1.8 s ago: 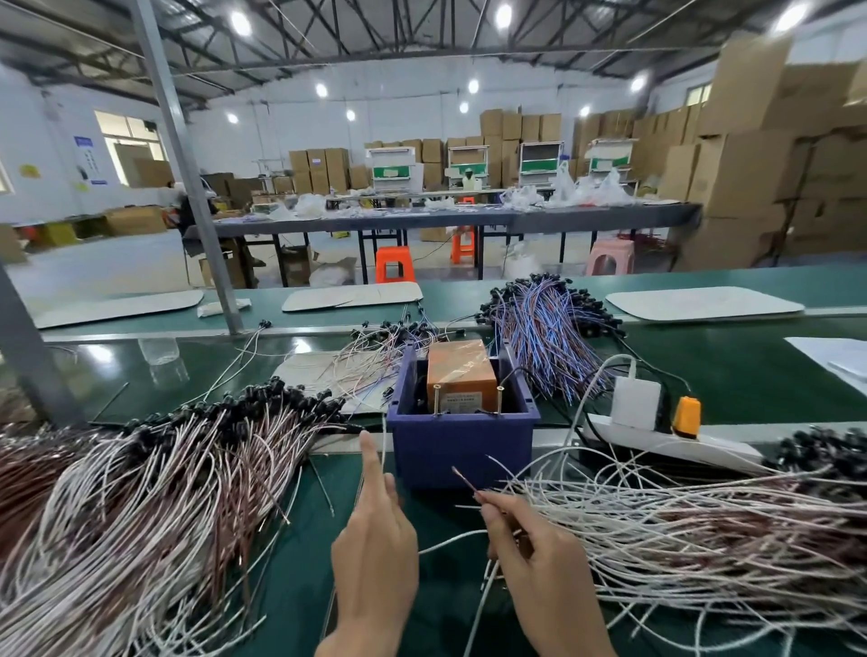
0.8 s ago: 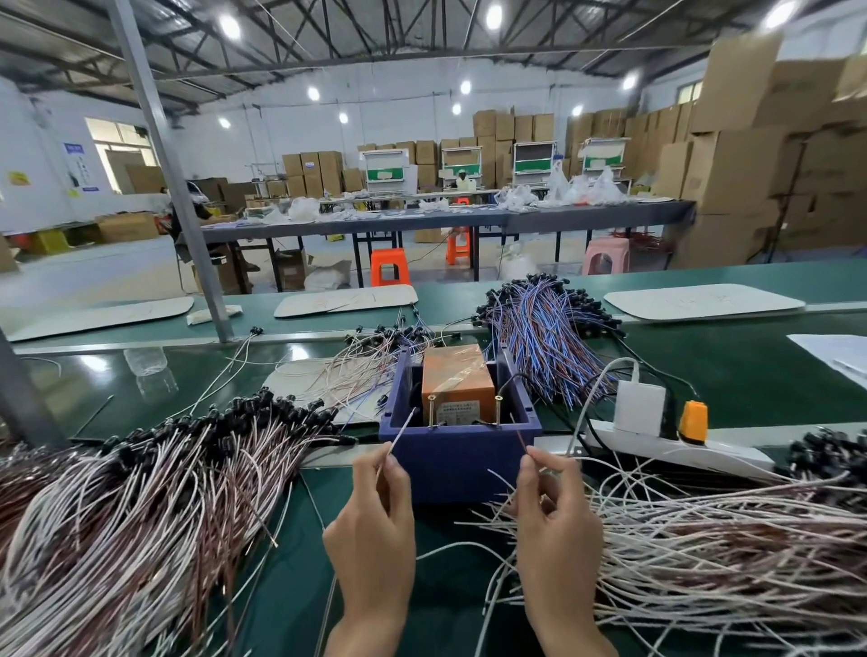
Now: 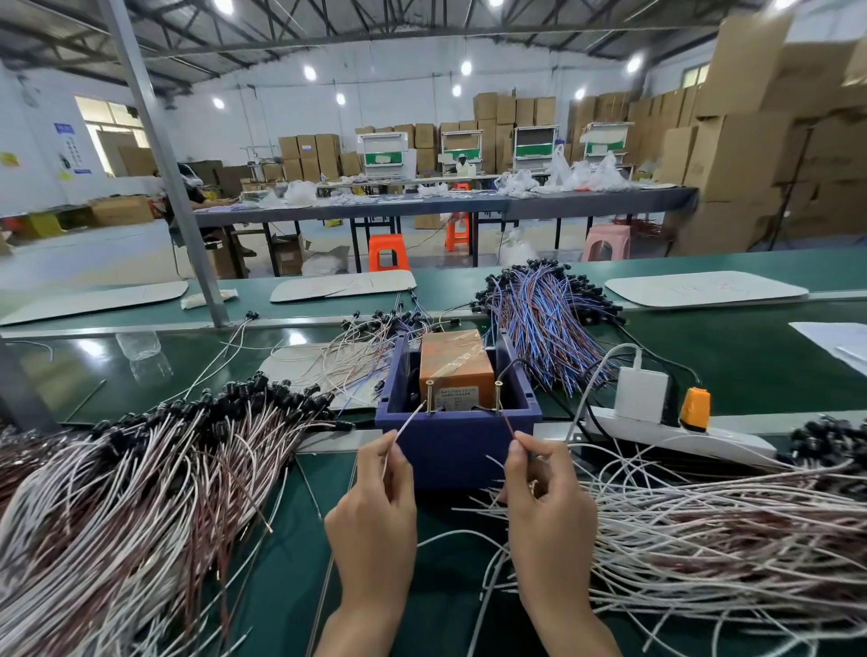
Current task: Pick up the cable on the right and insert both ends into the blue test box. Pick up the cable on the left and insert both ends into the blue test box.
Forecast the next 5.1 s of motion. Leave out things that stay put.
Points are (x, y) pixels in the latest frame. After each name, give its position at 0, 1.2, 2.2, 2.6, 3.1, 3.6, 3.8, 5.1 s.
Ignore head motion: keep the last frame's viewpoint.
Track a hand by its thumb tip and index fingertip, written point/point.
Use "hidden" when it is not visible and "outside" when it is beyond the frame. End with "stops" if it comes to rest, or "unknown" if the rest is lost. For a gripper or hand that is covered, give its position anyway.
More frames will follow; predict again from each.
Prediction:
left hand: (399, 457)/(397, 447) (409, 462)/(406, 452) (405, 459)/(403, 454) (405, 460)/(403, 456) (404, 461)/(402, 455) (403, 460)/(401, 455) (372, 452)/(361, 426) (381, 248)/(363, 216)
right hand: (520, 450)/(512, 444) (520, 447)/(516, 444) (518, 445)/(514, 444) (517, 447)/(512, 444) (515, 449)/(513, 446) (517, 448)/(512, 447) (510, 455)/(497, 452) (511, 295)/(481, 287)

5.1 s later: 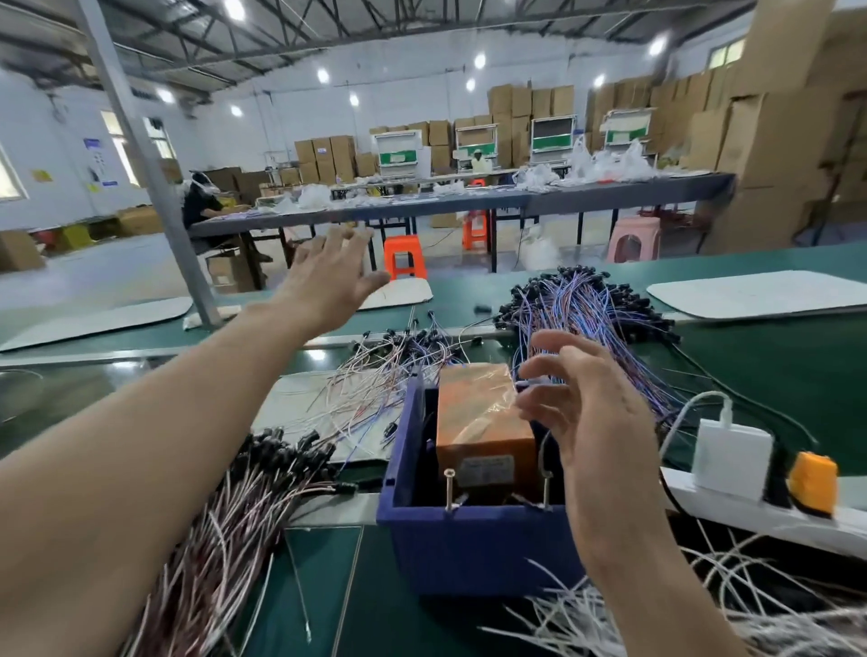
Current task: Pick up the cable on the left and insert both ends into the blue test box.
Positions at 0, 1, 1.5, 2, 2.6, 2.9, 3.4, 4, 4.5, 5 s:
white and brown cable with black lamp: hidden hidden hidden (241, 391) outside outside outside (494, 651) outside outside
left hand: (387, 273)/(366, 233) (256, 474)/(230, 468) (307, 503)/(309, 464) (266, 369)/(271, 360) outside outside/(506, 649) (518, 651)/(532, 649) (393, 587)/(430, 576) (343, 591)/(318, 510) (411, 580)/(406, 543)
right hand: (566, 355)/(522, 343) outside outside/(487, 648) outside/(509, 625) (847, 634)/outside (833, 566)/(794, 582) outside outside outside (605, 586)/(578, 562)

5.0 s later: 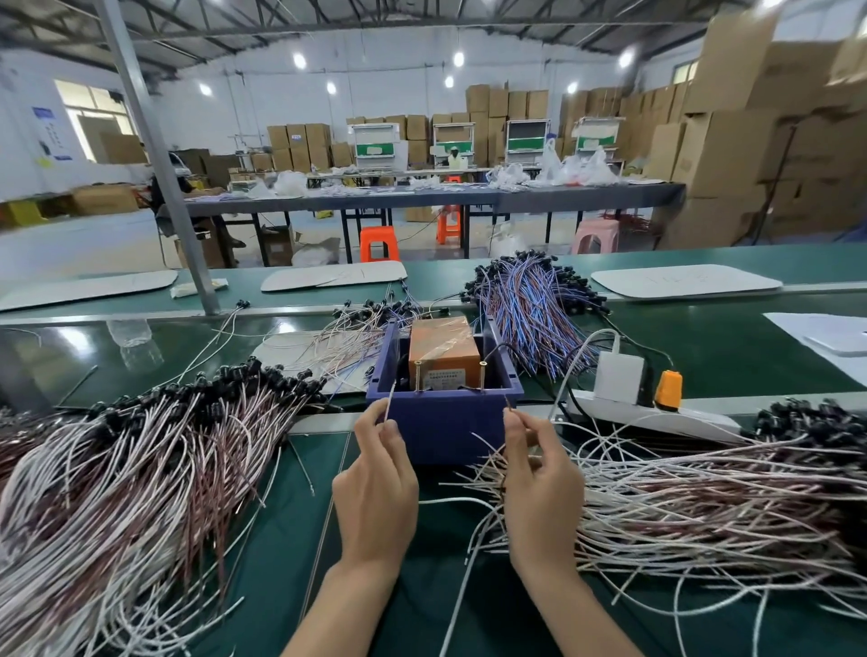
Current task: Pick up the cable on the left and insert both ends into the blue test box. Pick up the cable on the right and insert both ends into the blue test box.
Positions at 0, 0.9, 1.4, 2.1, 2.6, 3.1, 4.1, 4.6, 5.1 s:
white and brown cable with black lamp: (458, 500) (453, 503) (451, 510) (452, 517) (444, 510) (504, 447) (541, 394) (731, 450) hidden
left hand: (390, 420)/(386, 406) (397, 417)/(396, 391) (401, 417)/(402, 394) (397, 417)/(398, 392) (298, 420)/(265, 393) (526, 483)/(530, 447) (517, 414)/(524, 412) (728, 399)/(705, 382) (373, 422)/(382, 420)
right hand: (513, 421)/(500, 418) (490, 406)/(490, 409) (489, 406)/(489, 409) (487, 408)/(487, 408) (480, 426)/(480, 425) (580, 402)/(573, 410) unknown

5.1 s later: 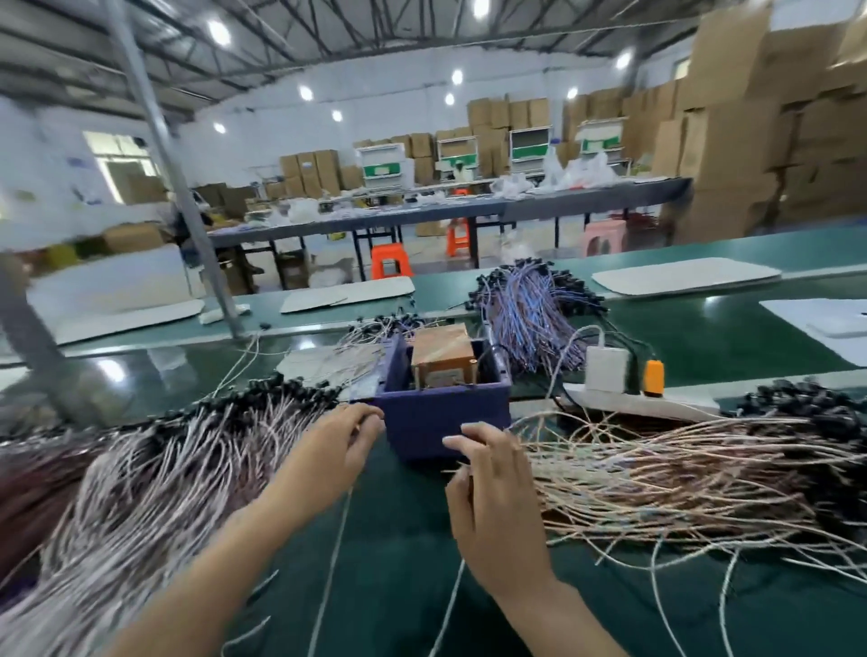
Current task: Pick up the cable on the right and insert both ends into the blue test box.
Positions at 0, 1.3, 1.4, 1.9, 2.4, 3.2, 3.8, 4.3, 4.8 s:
white and brown cable with black lamp: hidden hidden hidden (345, 470) (459, 481) (429, 464) (434, 457) (422, 450) (437, 478)
left hand: (374, 418)/(382, 417) (277, 442)/(291, 425) (286, 433)/(290, 422) (435, 417)/(445, 405) (479, 481)/(477, 477) (395, 446)/(394, 438) (400, 450)/(399, 443) (347, 430)/(346, 429) (358, 431)/(374, 444)
right hand: (465, 468)/(452, 440) (460, 463)/(448, 440) (460, 461)/(448, 439) (510, 435)/(486, 419) (563, 422)/(540, 432) (456, 462)/(447, 466) (450, 483)/(445, 466) (444, 466)/(439, 456) (484, 442)/(478, 451)

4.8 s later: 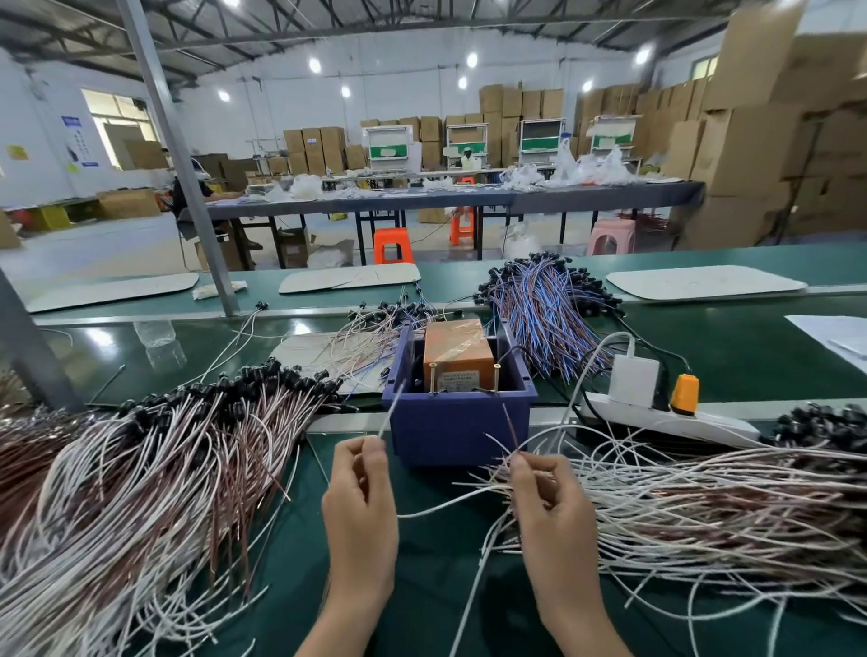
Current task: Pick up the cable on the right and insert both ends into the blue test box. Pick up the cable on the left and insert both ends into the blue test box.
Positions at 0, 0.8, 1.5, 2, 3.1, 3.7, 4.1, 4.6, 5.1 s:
white and brown cable with black lamp: (461, 499) (455, 490) (456, 495) (457, 495) (594, 481) (738, 449) hidden hidden hidden
left hand: (373, 439)/(390, 455) (394, 430)/(404, 453) (398, 433)/(407, 456) (399, 434)/(409, 457) (574, 499)/(573, 495) (726, 449)/(702, 447) (575, 424)/(571, 413) (266, 410)/(264, 421) (285, 420)/(283, 416)
right hand: (514, 460)/(508, 470) (509, 432)/(502, 443) (511, 433)/(504, 442) (508, 433)/(500, 439) (688, 380)/(680, 373) outside (663, 416)/(668, 371) (472, 483)/(463, 446) (473, 487)/(464, 450)

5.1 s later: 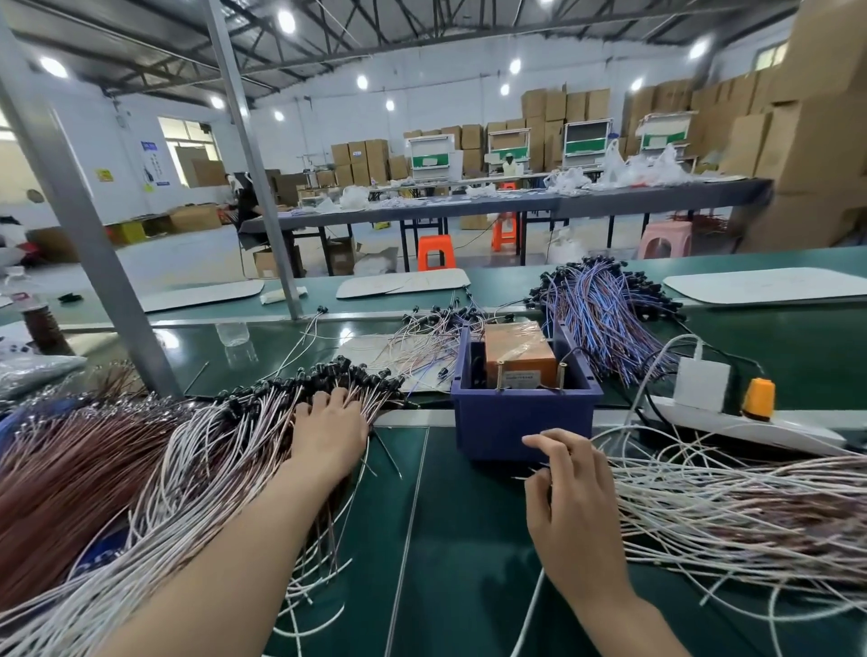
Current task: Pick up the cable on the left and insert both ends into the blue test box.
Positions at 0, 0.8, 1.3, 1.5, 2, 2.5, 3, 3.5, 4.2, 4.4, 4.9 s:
white and brown cable with black lamp: hidden (373, 365) (605, 531) (603, 511) (549, 468) (548, 439) (526, 444) (522, 456) (525, 484) stops
left hand: (357, 412)/(353, 409) (395, 340)/(396, 333) (656, 543)/(667, 540) (613, 520)/(613, 514) (550, 479)/(541, 458) (519, 454)/(509, 456) (427, 432)/(443, 424) (457, 454)/(452, 412) (441, 425)/(442, 459) stops
right hand: (539, 480)/(530, 444) (561, 471)/(549, 446) (711, 450)/(682, 444) (746, 454)/(723, 449) (549, 475)/(544, 458) (573, 468)/(571, 472) (569, 475)/(560, 480) (560, 481)/(555, 485) (604, 464)/(597, 464) (604, 453)/(600, 450) (591, 451)/(589, 452)

